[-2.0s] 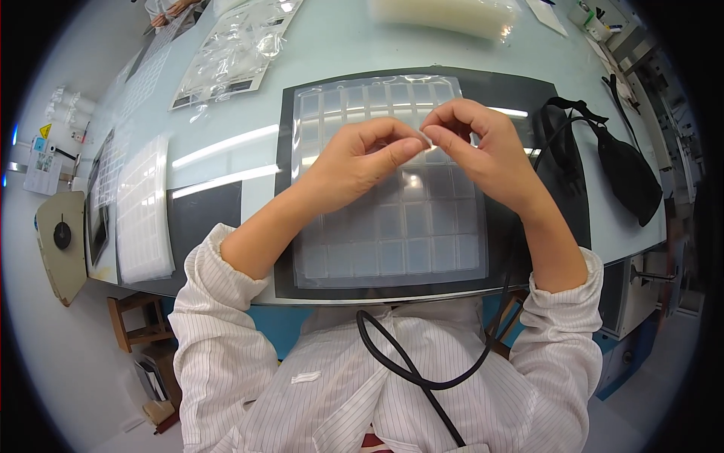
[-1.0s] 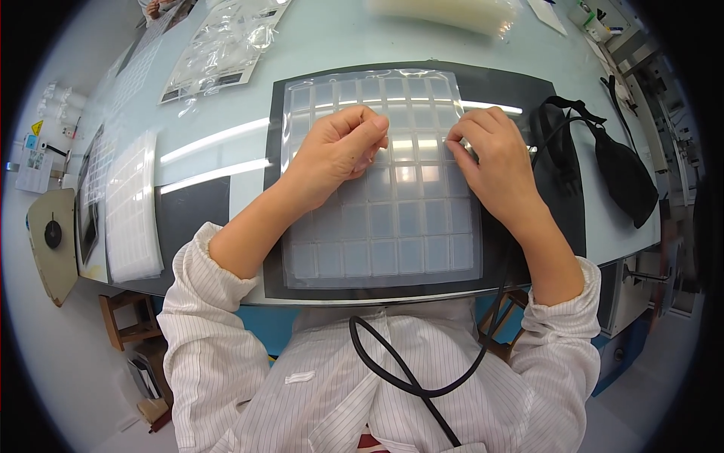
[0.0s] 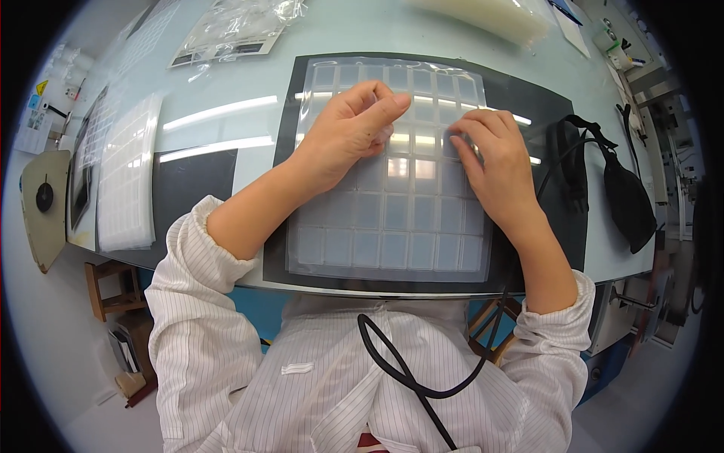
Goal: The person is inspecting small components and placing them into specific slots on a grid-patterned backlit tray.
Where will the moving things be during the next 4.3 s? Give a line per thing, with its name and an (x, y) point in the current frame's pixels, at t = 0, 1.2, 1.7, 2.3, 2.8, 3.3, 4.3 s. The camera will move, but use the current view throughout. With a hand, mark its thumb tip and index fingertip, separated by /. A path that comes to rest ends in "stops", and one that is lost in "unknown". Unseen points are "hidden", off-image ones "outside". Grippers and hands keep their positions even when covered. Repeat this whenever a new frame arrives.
bunch of clear plastic film strips: (378, 122) (384, 123) (390, 120) (348, 101) (384, 123) (342, 87) (321, 96)
left hand: (405, 95)/(393, 117) (407, 105)/(414, 123) (428, 128)/(418, 130) (395, 104)/(365, 115) (413, 138)/(401, 129) (358, 89)/(365, 84) (334, 81)/(345, 88)
right hand: (460, 139)/(460, 130) (461, 142)/(460, 132) (444, 135)/(440, 129) (440, 140)/(440, 133) (423, 124)/(425, 122) (414, 134)/(415, 128) (390, 128)/(388, 120)

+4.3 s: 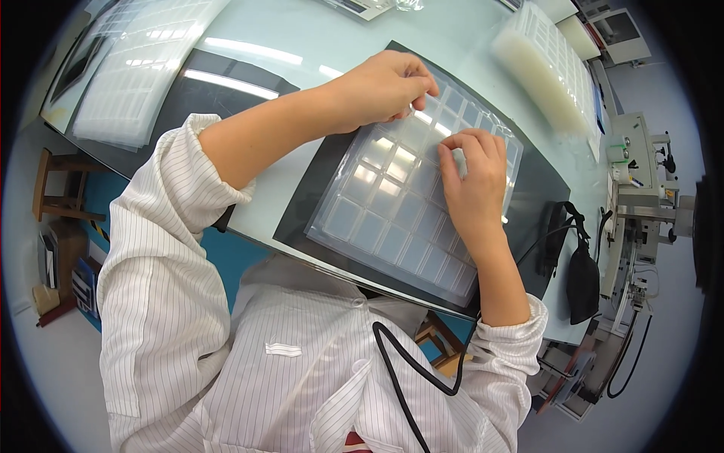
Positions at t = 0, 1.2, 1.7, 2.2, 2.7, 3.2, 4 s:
bunch of clear plastic film strips: (412, 91) (406, 90) (428, 120) (395, 83) (400, 83) (393, 70) (408, 80)
left hand: (435, 88)/(435, 97) (421, 105)/(421, 114) (446, 138)/(436, 132) (407, 92)/(411, 100) (422, 100)/(414, 104) (408, 76)/(413, 86) (437, 95)/(422, 106)
right hand: (446, 149)/(449, 141) (443, 151)/(445, 139) (454, 130)/(450, 127) (427, 139)/(429, 131) (429, 132)/(434, 124) (411, 125)/(414, 114) (431, 115)/(435, 107)

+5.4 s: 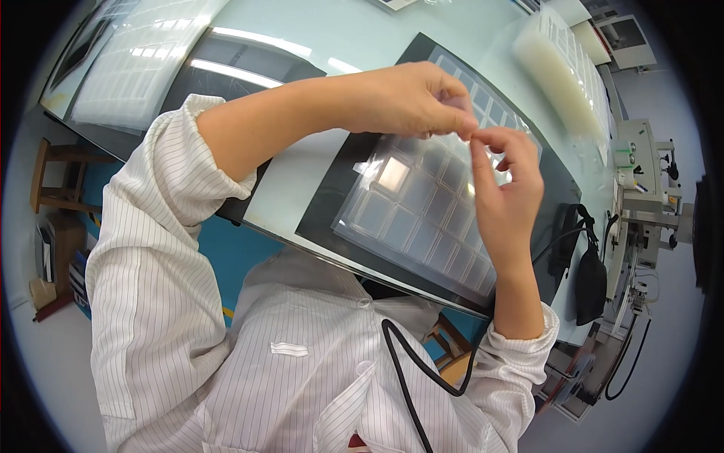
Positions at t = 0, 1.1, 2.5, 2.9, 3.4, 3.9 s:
bunch of clear plastic film strips: (448, 102) (452, 118) (452, 109) (453, 110) (459, 126) (455, 131)
left hand: (481, 135)/(457, 142) (486, 149)/(465, 154) (472, 129)/(464, 141) (484, 131)/(468, 141) (487, 150)/(472, 158) (488, 145)/(475, 156)
right hand: (473, 145)/(475, 137) (485, 159)/(492, 150) (462, 178)/(468, 168) (465, 173)/(471, 165) (494, 182)/(499, 174) (477, 190)/(483, 181)

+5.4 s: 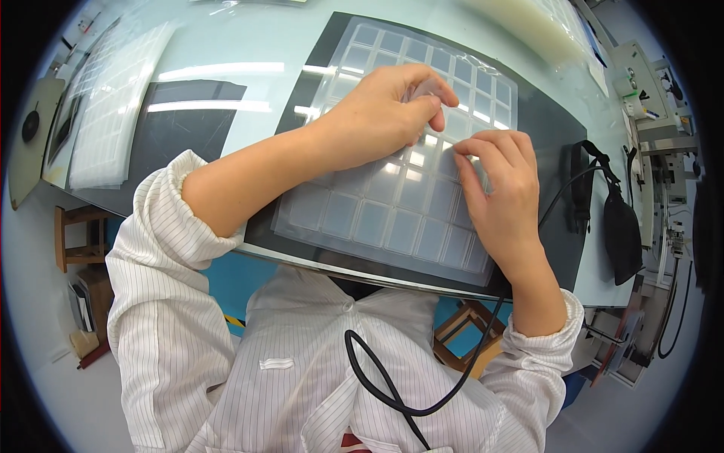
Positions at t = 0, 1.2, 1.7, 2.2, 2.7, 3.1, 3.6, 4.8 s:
bunch of clear plastic film strips: (423, 93) (425, 104) (448, 140) (421, 111) (431, 129) (416, 115) (411, 113) (433, 141)
left hand: (443, 107)/(454, 106) (446, 118)/(454, 126) (472, 157)/(463, 155) (458, 119)/(445, 142) (472, 150)/(459, 145) (454, 118)/(443, 139) (452, 122)/(444, 137) (472, 161)/(450, 172)
right hand: (464, 161)/(466, 154) (480, 171)/(483, 162) (481, 167)/(483, 159) (505, 178)/(507, 167) (505, 182)/(509, 175) (501, 206)/(501, 194) (498, 216)/(501, 209) (489, 251)/(494, 246)

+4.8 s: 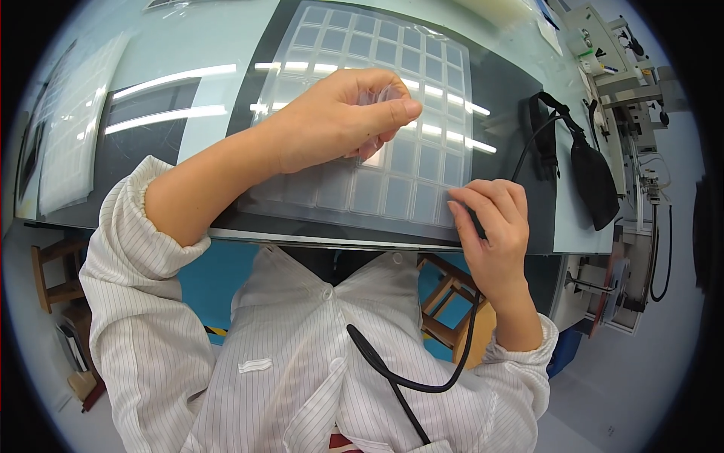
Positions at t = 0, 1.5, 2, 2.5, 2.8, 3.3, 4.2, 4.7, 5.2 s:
bunch of clear plastic film strips: (385, 97) (376, 98) (384, 105) (374, 103) (385, 100) (343, 70) (372, 114) (351, 84) (378, 106)
left hand: (425, 109)/(406, 126) (413, 109)/(407, 122) (424, 127)/(411, 137) (410, 104)/(408, 119) (425, 125)/(423, 125) (379, 82)/(386, 94) (411, 141)/(401, 133) (397, 113)/(366, 113) (413, 146)/(398, 125)
right hand: (459, 205)/(464, 197) (444, 158)/(446, 149) (448, 177)/(448, 162) (439, 201)/(439, 188) (446, 197)/(446, 187) (419, 154)/(416, 140) (427, 154)/(430, 138) (412, 197)/(411, 183) (430, 184)/(435, 173)

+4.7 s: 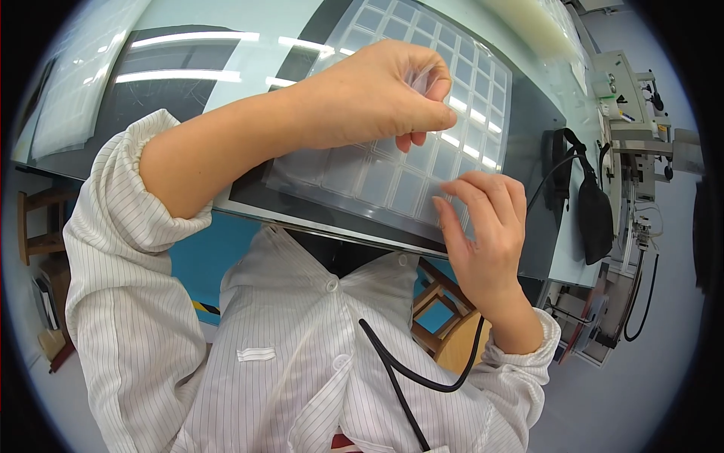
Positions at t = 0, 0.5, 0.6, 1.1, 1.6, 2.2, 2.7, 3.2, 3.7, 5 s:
bunch of clear plastic film strips: (421, 83) (443, 112) (441, 133) (388, 49) (406, 69) (367, 30) (374, 36) (387, 44) (368, 20) (369, 50)
left hand: (458, 124)/(429, 115) (471, 160)/(455, 135) (464, 182)/(450, 156) (412, 68)/(418, 71) (439, 101)/(428, 98) (394, 39)/(398, 52) (392, 56)/(401, 64) (435, 77)/(410, 72) (391, 41)/(398, 51) (421, 59)/(400, 87)
right hand: (443, 205)/(448, 192) (470, 198)/(480, 190) (473, 177)/(482, 167) (436, 154)/(437, 139) (445, 146)/(450, 134) (414, 141)/(414, 128) (409, 140)/(410, 129) (415, 137)/(417, 120) (403, 117)/(405, 101) (418, 63)/(427, 59)

